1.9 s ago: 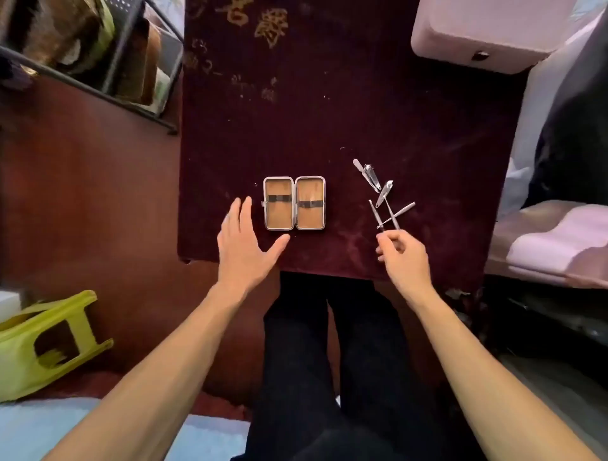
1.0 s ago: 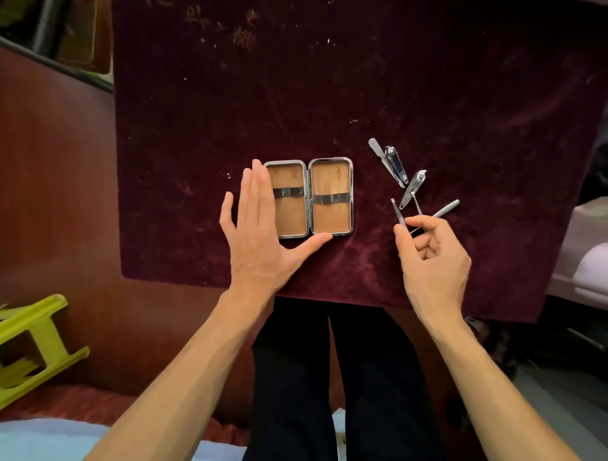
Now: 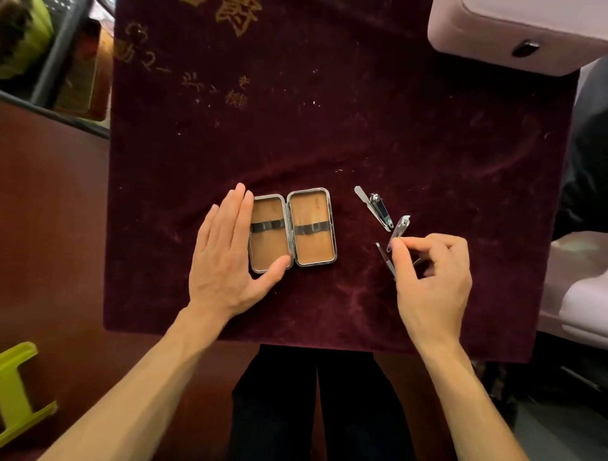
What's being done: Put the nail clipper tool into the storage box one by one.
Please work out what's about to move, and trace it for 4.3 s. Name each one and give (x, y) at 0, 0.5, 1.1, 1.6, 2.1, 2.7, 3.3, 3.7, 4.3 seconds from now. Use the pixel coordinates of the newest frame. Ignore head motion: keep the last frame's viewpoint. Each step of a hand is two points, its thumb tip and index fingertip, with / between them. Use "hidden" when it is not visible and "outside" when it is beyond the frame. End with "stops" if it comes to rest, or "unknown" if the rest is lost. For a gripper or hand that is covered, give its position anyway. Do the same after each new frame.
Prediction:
thin metal ear pick: (386, 249) (363, 243) (355, 238) (335, 238) (336, 242) (337, 235) (324, 220) (323, 219) (321, 214)
left hand: (283, 252)/(241, 193) (305, 261)/(278, 200) (300, 255)/(270, 202) (292, 249)/(267, 195) (279, 241)/(266, 195) stops
right hand: (394, 243)/(398, 243) (357, 244)/(342, 258) (358, 250)/(342, 224) (340, 247)/(345, 262) (336, 251)/(347, 283) (339, 243)/(348, 274) (325, 231)/(340, 251) (331, 241)/(344, 244) (327, 235)/(341, 243)

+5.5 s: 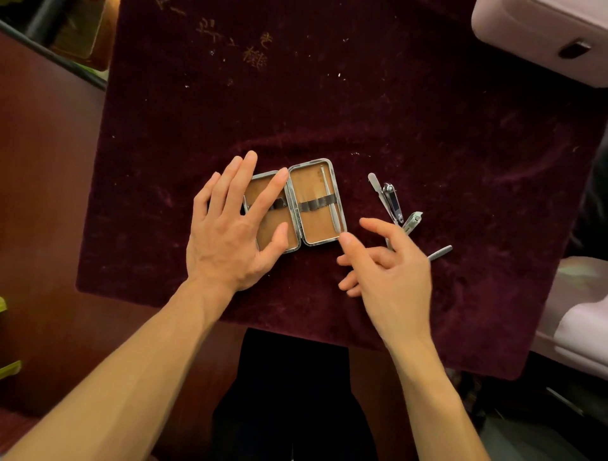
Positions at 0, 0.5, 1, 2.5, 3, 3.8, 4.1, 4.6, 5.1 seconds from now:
slim metal pick with bent tip: (433, 257) (433, 257) (433, 257) (433, 257) (433, 257) (430, 267) (433, 269) (404, 254) (344, 238)
flat metal nail file: (382, 196) (382, 196) (382, 196) (382, 196) (375, 228) (386, 207) stops
straight chrome nail clipper: (392, 202) (393, 197) (408, 180) (419, 178) stops
right hand: (351, 233)/(361, 222) (398, 202)/(409, 188) (408, 178)/(411, 173) (407, 195)/(402, 185) (392, 246)/(395, 241) (433, 277)/(432, 254) (433, 271)/(435, 265) (424, 254)/(414, 254) (362, 244)/(351, 240)

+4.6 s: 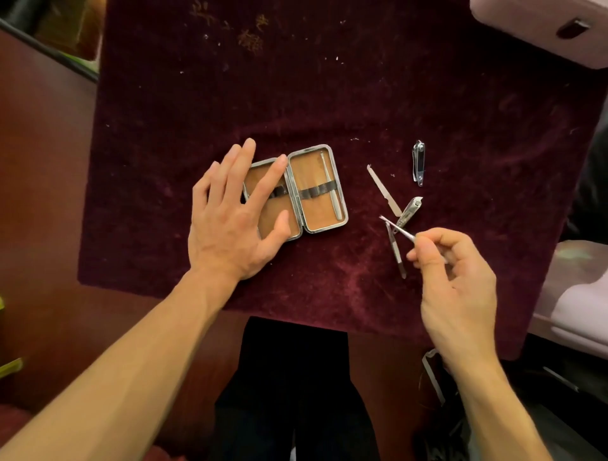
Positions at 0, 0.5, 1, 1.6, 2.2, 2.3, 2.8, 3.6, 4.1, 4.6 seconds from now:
slim metal pick with bent tip: (407, 234) (349, 222) (332, 219) (325, 208) (323, 198) (322, 193) (320, 187) stops
right hand: (424, 237)/(414, 238) (362, 229)/(352, 226) (340, 224)/(322, 253) (341, 213)/(323, 251) (331, 222)/(320, 246) (331, 218)/(320, 242) (329, 211)/(318, 238) (342, 207)/(320, 238) (343, 208)/(321, 240) (348, 209)/(344, 218)

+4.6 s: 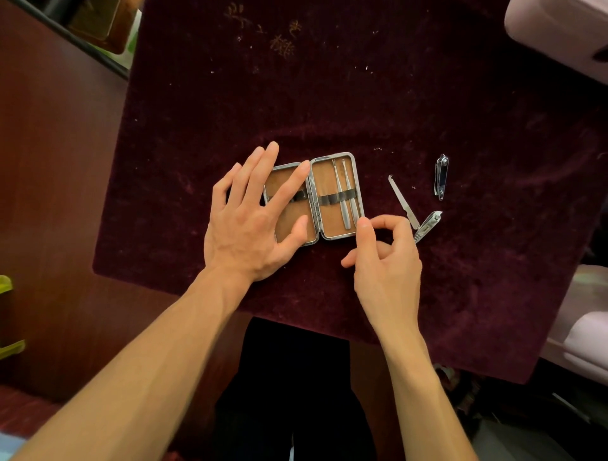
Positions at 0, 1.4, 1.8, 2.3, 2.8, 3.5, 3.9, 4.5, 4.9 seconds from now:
flat metal nail file: (406, 203) (359, 227) (343, 235) (340, 221) (335, 209) (335, 205) (334, 202) (334, 197) (333, 194)
right hand: (368, 218)/(362, 228) (364, 240)/(360, 243) (347, 249)/(344, 252) (347, 234)/(367, 229) (341, 220)/(365, 208) (340, 221)/(364, 210) (339, 217)/(364, 207) (340, 216)/(367, 207) (409, 266)/(421, 252)

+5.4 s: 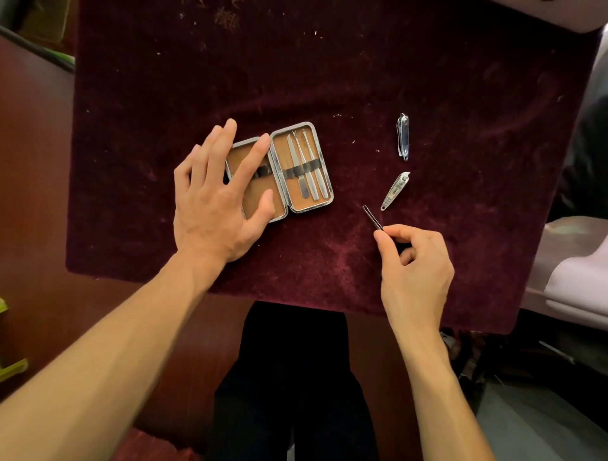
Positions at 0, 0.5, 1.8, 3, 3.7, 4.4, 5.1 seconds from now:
metal tweezers: (379, 225) (317, 202) (293, 183) (289, 166) (286, 165) (284, 164) (282, 183)
right hand: (382, 233)/(381, 231) (322, 215)/(320, 213) (299, 205)/(304, 185) (307, 204)/(304, 179) (300, 193)/(292, 160) (296, 186)/(292, 157) (400, 182)/(415, 187)

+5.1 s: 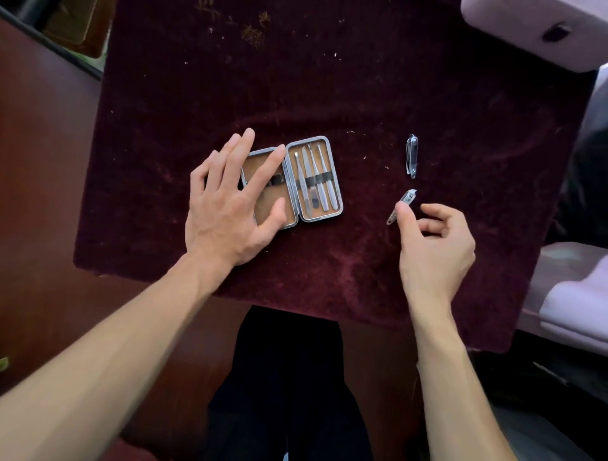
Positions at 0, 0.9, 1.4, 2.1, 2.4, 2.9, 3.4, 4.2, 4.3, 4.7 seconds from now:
slanted silver nail clipper: (401, 206) (339, 220) (268, 235) (264, 204) (238, 160) (243, 153) (240, 165) (248, 183) stops
left hand: (277, 199)/(275, 147) (258, 209)/(267, 195) (261, 250)/(276, 249) (266, 231)/(279, 227) (251, 200)/(225, 165) (273, 227)/(228, 178) stops
right hand: (407, 199)/(421, 204) (345, 231)/(338, 232) (275, 250)/(290, 223) (270, 185)/(265, 176) (255, 129)/(247, 129) (249, 121)/(242, 124) (244, 135)/(235, 138) (255, 155)/(247, 159) (254, 158)/(248, 161) (264, 200)/(265, 193)

